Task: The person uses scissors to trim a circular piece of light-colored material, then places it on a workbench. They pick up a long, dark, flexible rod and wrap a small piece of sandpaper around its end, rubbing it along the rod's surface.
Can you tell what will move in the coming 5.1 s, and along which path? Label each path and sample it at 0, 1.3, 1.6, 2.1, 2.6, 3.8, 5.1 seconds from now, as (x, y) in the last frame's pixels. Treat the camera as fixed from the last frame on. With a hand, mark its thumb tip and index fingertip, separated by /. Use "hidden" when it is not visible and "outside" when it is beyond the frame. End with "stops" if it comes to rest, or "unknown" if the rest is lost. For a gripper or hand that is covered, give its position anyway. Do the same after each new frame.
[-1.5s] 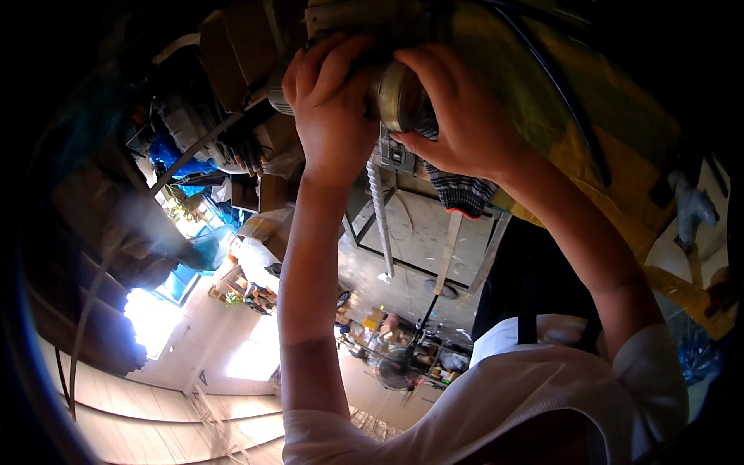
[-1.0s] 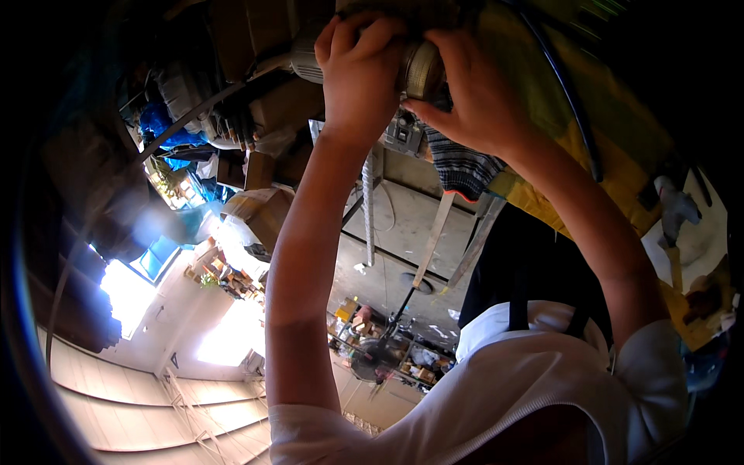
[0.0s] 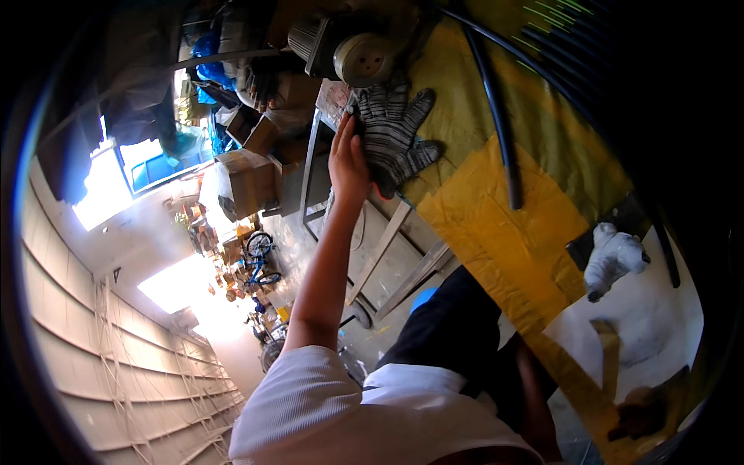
long dark blue rod: (578, 105) (578, 105) (578, 105) (578, 105) (578, 105) (685, 174) (556, 218)
left hand: (357, 138)/(352, 116) (363, 135)/(353, 115) (356, 121)/(351, 98) (452, 268)/(455, 267) (518, 88)/(548, 77) (640, 96)/(682, 102) (531, 193)/(541, 191)
right hand: (515, 328)/(519, 316) (568, 298)/(576, 284) (561, 293)/(571, 277) (531, 404)/(537, 409) (640, 337)/(654, 336) (700, 370)/(710, 355) (632, 376)/(634, 370)

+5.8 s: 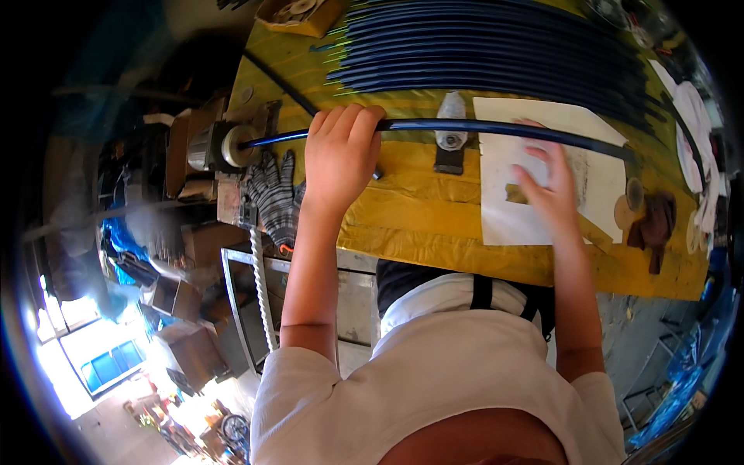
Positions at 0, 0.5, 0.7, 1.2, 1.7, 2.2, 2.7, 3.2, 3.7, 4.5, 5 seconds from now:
long dark blue rod: (424, 124) (446, 139) (446, 159) (446, 164) (469, 168) stops
gray cloth-wrapped support stand: (451, 135) (488, 159) (515, 186) stops
tan sandpaper strip: (518, 195) (518, 195) (518, 195) (518, 195) (564, 209) (622, 261) (619, 249) (616, 245) (587, 208) (574, 200) (572, 200)
left hand: (372, 131)/(377, 115) (390, 143)/(398, 123) (413, 159)/(426, 146) (435, 165)/(451, 143) (499, 274)/(516, 278) (569, 305)/(587, 271) (597, 261)/(597, 260) (605, 255)/(616, 254) (585, 217)/(589, 236) (570, 206)/(577, 224) (568, 206)/(577, 225)
right hand: (513, 167)/(528, 124) (479, 180)/(488, 127) (508, 201)/(522, 159) (529, 216)/(538, 187) (573, 220)/(578, 220) (617, 275)/(627, 268) (605, 277)/(626, 279) (627, 237)/(637, 231) (586, 210)/(596, 195) (569, 202)/(579, 188) (566, 201)/(577, 187)

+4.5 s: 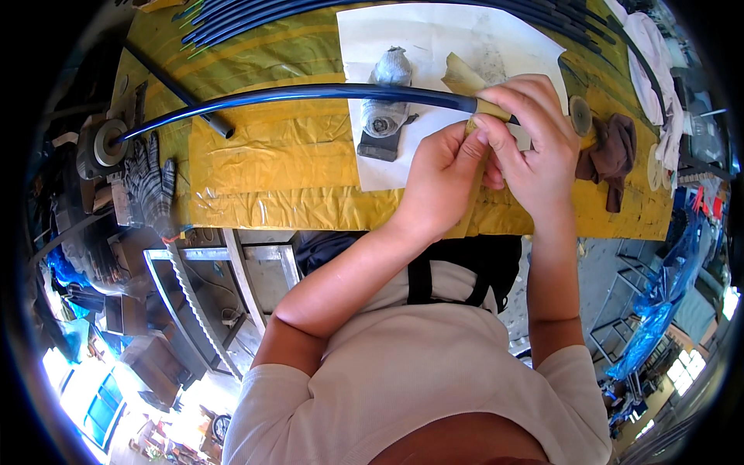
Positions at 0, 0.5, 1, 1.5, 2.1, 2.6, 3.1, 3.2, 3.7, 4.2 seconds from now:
long dark blue rod: (308, 91) (310, 91) (322, 91) (327, 92) (322, 92) (317, 91) (309, 92) stops
tan sandpaper strip: (486, 114) (486, 118) (516, 129) (530, 134) (531, 133) (501, 122) (485, 120) (483, 121) (484, 122) (499, 127)
left hand: (484, 126)/(499, 150) (482, 126)/(499, 150) (497, 130)/(510, 156) (510, 136)/(520, 159) (514, 136)/(524, 161) (487, 126)/(509, 145) (479, 124)/(504, 140) (479, 123)/(504, 139) (479, 123)/(504, 141) (487, 125)/(509, 145)
right hand: (480, 118)/(492, 96) (476, 117)/(489, 96) (491, 122)/(506, 102) (508, 126)/(519, 106) (511, 127)/(523, 107) (482, 118)/(495, 97) unknown

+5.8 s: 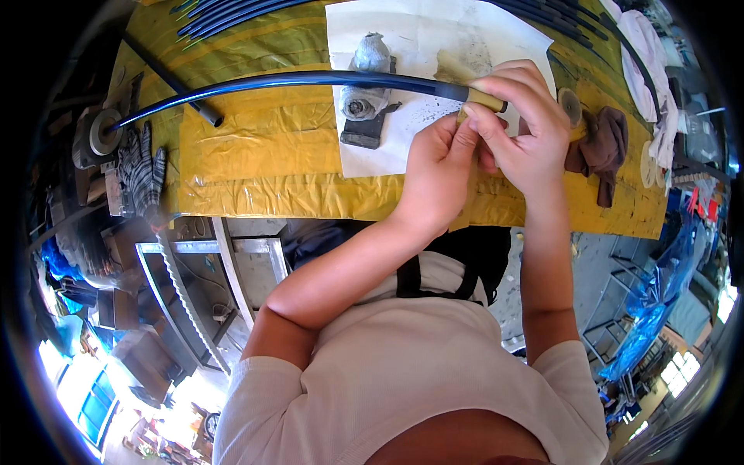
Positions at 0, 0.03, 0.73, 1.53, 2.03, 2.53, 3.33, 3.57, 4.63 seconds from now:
tan sandpaper strip: (481, 101) (478, 101) (463, 96) (500, 104) (507, 107) (470, 99) (489, 103) (505, 106) (527, 151)
left hand: (479, 115)/(501, 133) (476, 114)/(499, 130) (464, 110)/(489, 122) (492, 116)/(513, 134) (500, 121)/(513, 142) (468, 112)/(494, 124) (481, 114)/(504, 128) (496, 118)/(518, 132) (523, 139)/(541, 150)
right hand: (471, 104)/(483, 86) (468, 103)/(480, 85) (456, 100)/(467, 79) (486, 107)/(498, 86) (495, 110)/(509, 90) (460, 102)/(472, 81) (476, 105)/(488, 82) (491, 108)/(503, 87) (549, 91)/(543, 75)

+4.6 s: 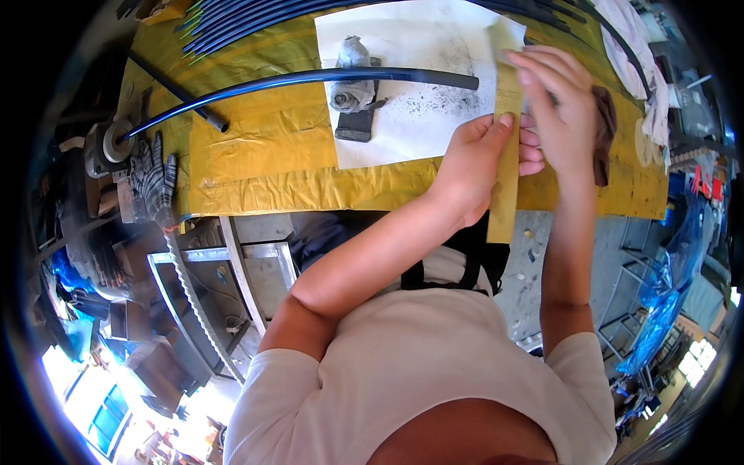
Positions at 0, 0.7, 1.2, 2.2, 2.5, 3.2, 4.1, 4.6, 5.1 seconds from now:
long dark blue rod: (296, 77) (296, 77) (324, 82) (359, 37) (357, 59) (330, 43) outside outside (258, 98)
short black tube: (176, 92) (176, 92) (176, 92) (176, 92) (176, 92) (176, 92) (176, 92) (145, 86) (84, 123)
tan sandpaper strip: (507, 128) (504, 113) stops
brown cloth rag: (604, 130) (584, 124) (652, 165) (627, 181) (669, 179) (462, 175) (604, 130) stops
left hand: (506, 121)/(526, 130) (207, 144)/(230, 122) (236, 63)/(243, 64) outside outside outside outside (226, 94)/(199, 106) (94, 105)/(104, 99)
right hand: (522, 71)/(515, 57) (593, 118)/(606, 111) (683, 183)/(679, 166) (647, 196)/(656, 180) (711, 211)/(705, 174) (477, 237)/(512, 235) (500, 156)/(491, 110) (595, 186)/(576, 170) (586, 254)/(583, 236)

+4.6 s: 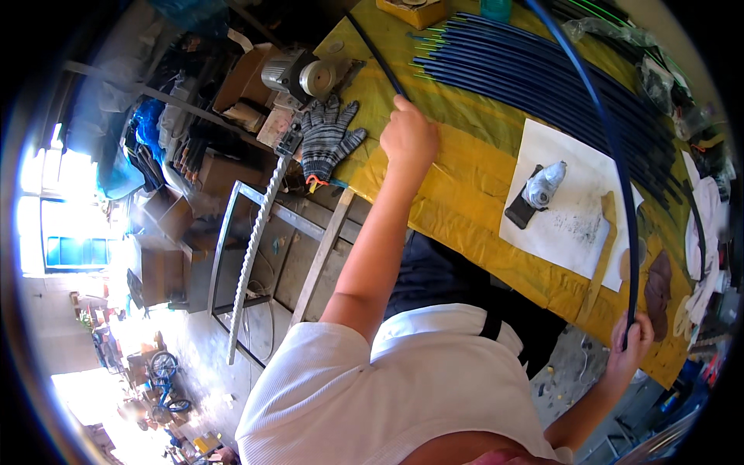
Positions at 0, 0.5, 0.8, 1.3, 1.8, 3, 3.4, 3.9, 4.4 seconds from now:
long dark blue rod: (593, 93) (473, 148) (475, 139) (464, 126) (453, 129) (551, 290) (606, 178) (520, 221) (530, 202)
short black tube: (379, 60) (367, 45) (361, 35) (401, 68) (382, 70) (676, 404) (641, 410) (592, 411) hidden
left hand: (430, 120)/(404, 112) (376, 41)/(395, 49) (369, 30)/(391, 40) (361, 27)/(382, 34) (343, 29)/(358, 35) (497, 278)/(501, 250) (606, 280)/(618, 153) (422, 30)/(430, 50) (489, 56)/(515, 80)
right hand: (637, 327)/(629, 313) (603, 386)/(606, 373) (597, 384)/(599, 371) (599, 396)/(602, 379) (600, 406)/(602, 385) (635, 383)/(665, 369) (609, 346)/(616, 352) (563, 356)/(572, 359) (550, 365)/(560, 367)

